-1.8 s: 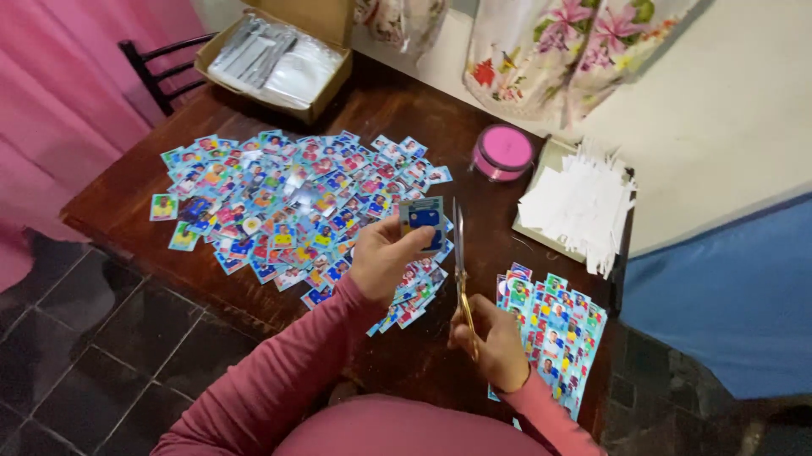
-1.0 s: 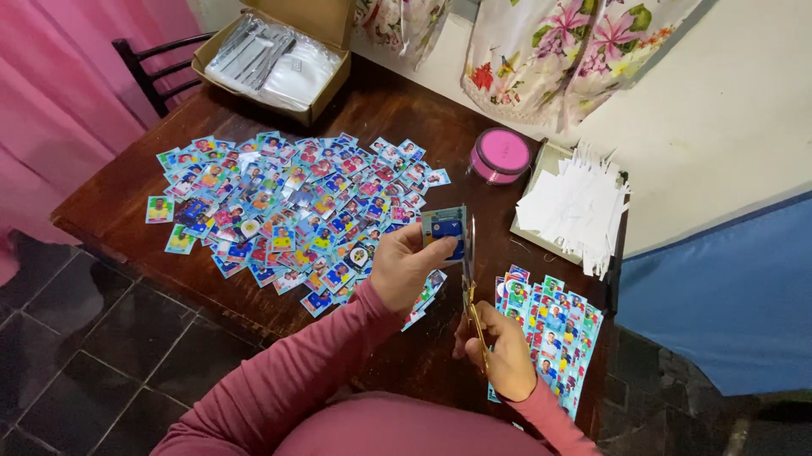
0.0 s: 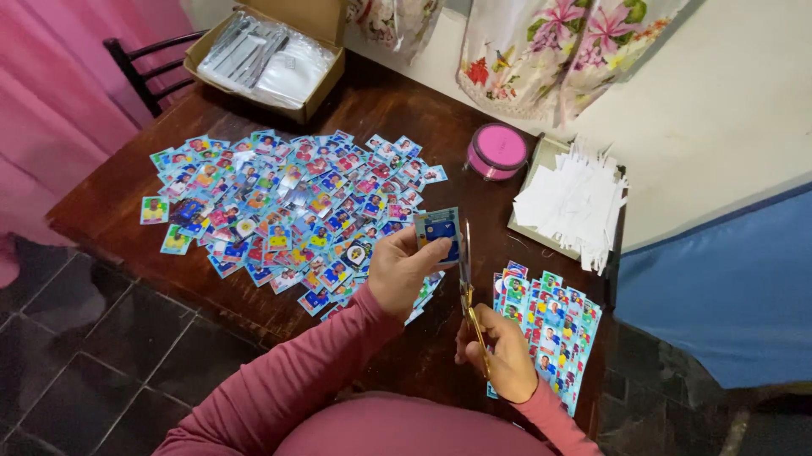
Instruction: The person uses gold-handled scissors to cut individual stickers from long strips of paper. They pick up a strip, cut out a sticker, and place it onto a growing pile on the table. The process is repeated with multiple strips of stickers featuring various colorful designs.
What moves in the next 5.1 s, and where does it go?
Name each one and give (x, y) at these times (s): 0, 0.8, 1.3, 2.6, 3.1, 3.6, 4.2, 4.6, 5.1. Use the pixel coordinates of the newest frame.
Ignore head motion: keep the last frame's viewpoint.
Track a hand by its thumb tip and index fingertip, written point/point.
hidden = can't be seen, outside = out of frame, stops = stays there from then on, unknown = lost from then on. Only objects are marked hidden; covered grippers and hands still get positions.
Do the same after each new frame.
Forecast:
gold-handled scissors: (467, 294) (449, 288) (459, 293) (460, 292) (456, 288) (456, 286) (461, 282) (526, 270) (530, 283)
single dark blue sticker: (438, 236) (417, 234) (430, 238) (430, 246) (429, 247) (430, 248) (433, 247) (350, 244) (281, 217)
left hand: (444, 242)/(451, 235) (423, 242)/(430, 234) (436, 247)/(442, 239) (437, 253)/(442, 247) (436, 256)/(442, 249) (437, 255)/(443, 248) (437, 255)/(443, 248) (337, 253)/(333, 233) (265, 220)/(261, 209)
right hand: (470, 347)/(465, 340) (445, 337)/(455, 336) (466, 345)/(460, 338) (461, 341)/(461, 338) (453, 339)/(457, 333) (451, 332)/(460, 334) (456, 326)/(466, 331) (512, 311)/(517, 316) (515, 321)/(521, 333)

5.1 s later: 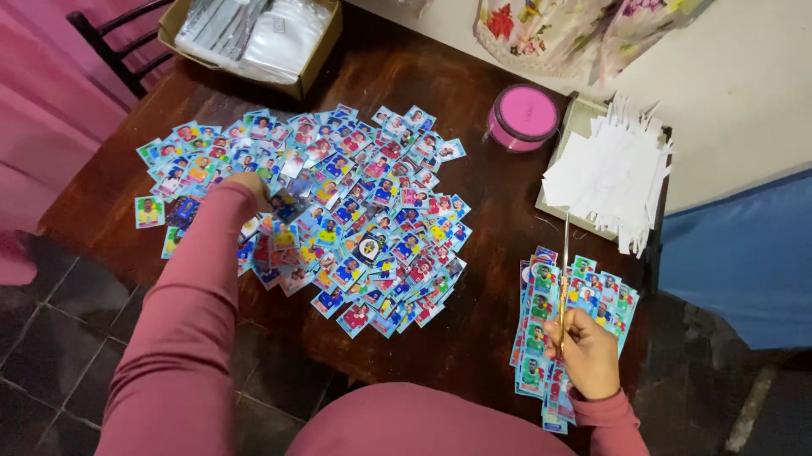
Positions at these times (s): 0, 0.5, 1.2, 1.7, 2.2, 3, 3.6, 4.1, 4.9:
gold-handled scissors: (565, 281) (529, 307) (593, 372) (658, 407) (663, 400) (530, 333) (535, 341) stops
left hand: (269, 210)/(263, 197) (443, 232)/(448, 218) (589, 247)/(590, 247) (600, 175)/(600, 174) (628, 155)/(644, 156) (543, 334)/(536, 342) (553, 352)/(534, 354) (554, 357)/(533, 352) (549, 362)/(529, 355)
right hand: (548, 323)/(555, 335) (581, 356)/(517, 353) (675, 437)/(581, 425) outside outside/(645, 450) (595, 353)/(578, 322) (585, 331)/(584, 326) (577, 341)/(586, 340) (574, 355)/(575, 347)

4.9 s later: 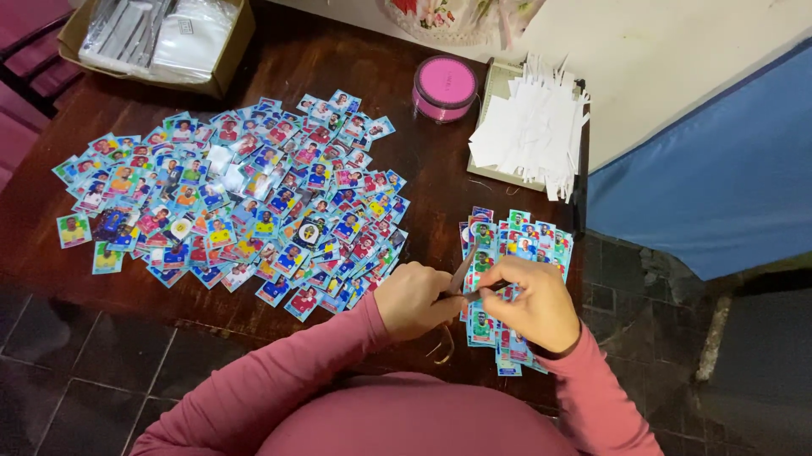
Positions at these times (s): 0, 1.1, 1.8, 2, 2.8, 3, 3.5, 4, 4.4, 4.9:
gold-handled scissors: (452, 294) (456, 288) (566, 308) (558, 303) (522, 277) (506, 269) (393, 214) (331, 216) (338, 314) (340, 299)
strip of blue and white player stickers: (543, 241) (543, 241) (543, 241) (574, 281) (539, 271) (484, 260) (185, 383) (66, 351) (80, 311) (114, 304)
left hand: (463, 305)/(449, 303) (468, 268)/(473, 270) (500, 330)/(498, 320) (498, 321)/(495, 311) (486, 287)/(483, 281) (444, 266)/(443, 263) (252, 345)/(274, 334) (258, 296)/(270, 292) (256, 273)/(268, 264) (293, 272)/(307, 265)
right hand: (485, 294)/(484, 286) (481, 315)/(448, 298) (551, 315)/(549, 319) (548, 309)/(543, 314) (494, 301)/(510, 292) (479, 279)/(492, 273) (375, 257)/(381, 245) (312, 259)/(320, 250) (345, 339)/(350, 341) (346, 325)/(350, 334)

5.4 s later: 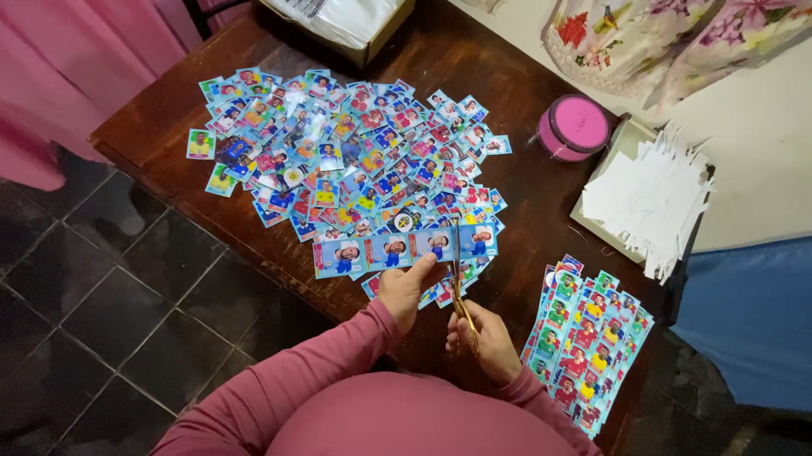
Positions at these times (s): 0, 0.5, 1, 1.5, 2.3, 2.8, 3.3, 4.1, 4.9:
gold-handled scissors: (457, 291) (457, 292) (458, 291) (460, 293) (462, 289) (469, 289) (453, 303) (444, 300) (440, 294)
left hand: (430, 258)/(439, 260) (430, 259)/(439, 260) (432, 259)/(441, 262) (433, 259)/(442, 264) (425, 258)/(431, 258) (406, 261)/(412, 263) (409, 257)/(416, 252) (416, 263)/(422, 259) (414, 263)/(420, 261)
right hand: (460, 320)/(453, 327) (462, 319)/(454, 327) (462, 319)/(455, 328) (461, 319)/(456, 330) (462, 317)/(460, 328) (464, 313)/(466, 326) (453, 324)/(451, 334) (443, 323)/(442, 332) (442, 322)/(441, 334)

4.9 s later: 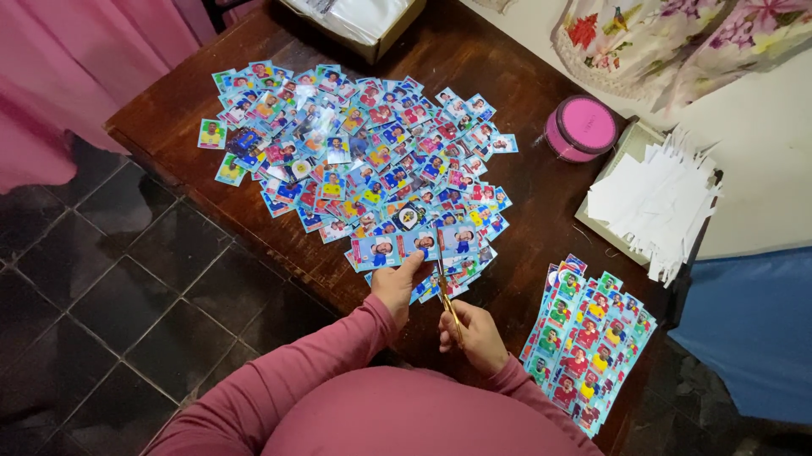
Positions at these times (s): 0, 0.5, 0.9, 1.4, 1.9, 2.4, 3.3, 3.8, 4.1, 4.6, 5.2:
gold-handled scissors: (443, 286) (434, 275) (419, 255) (417, 257) (415, 269) (423, 272) (426, 273) (402, 267) (418, 290) (480, 314) (516, 356)
strip of blue and white player stickers: (415, 246) (403, 242) (366, 232) (370, 225) (403, 225) (413, 236) (409, 237) (371, 240) (349, 229) hidden hidden
left hand: (418, 254)/(424, 253) (410, 250)/(415, 248) (343, 239)/(328, 224) (350, 242)/(347, 230) (387, 242)/(384, 228) (398, 252)/(397, 237) (400, 255)/(399, 240) (360, 249)/(358, 239) (341, 239)/(337, 232) (411, 244)/(418, 233) (440, 233)/(439, 229)
right hand: (444, 313)/(443, 326) (436, 309)/(435, 318) (421, 279)/(425, 290) (415, 277)/(420, 290) (419, 294)/(419, 305) (430, 301)/(425, 309) (429, 306)/(430, 314) (402, 282)/(414, 295) (413, 292)/(425, 305) (477, 338)/(477, 349) (508, 381)/(505, 387)

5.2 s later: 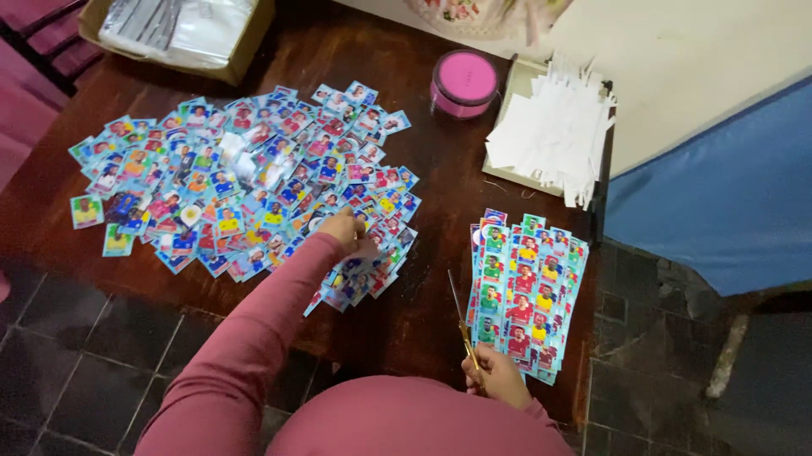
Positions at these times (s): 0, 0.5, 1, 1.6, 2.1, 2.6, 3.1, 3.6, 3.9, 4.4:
gold-handled scissors: (466, 334) (484, 331) (498, 336) (537, 305) (517, 297) (537, 315) (575, 298) (573, 286) (540, 231) (528, 222)
light blue player sticker with white back: (364, 244) (414, 234) (425, 209) (424, 219) stops
left hand: (363, 238)/(361, 234) (398, 228)/(409, 226) (427, 205)/(426, 201) (476, 316)/(468, 301) (475, 323)/(466, 309) (473, 322)/(470, 295) (466, 292)/(449, 268) (498, 293)/(487, 271) (508, 375)/(512, 355) (463, 419)/(457, 397)
right hand: (462, 362)/(464, 368) (480, 360)/(479, 366) (494, 370)/(493, 378) (543, 312)/(528, 326) (523, 307)/(508, 320) (541, 333)/(524, 344) (564, 308)/(557, 319) (563, 296)/(564, 300) (537, 259)/(550, 245) (539, 240)/(546, 229)

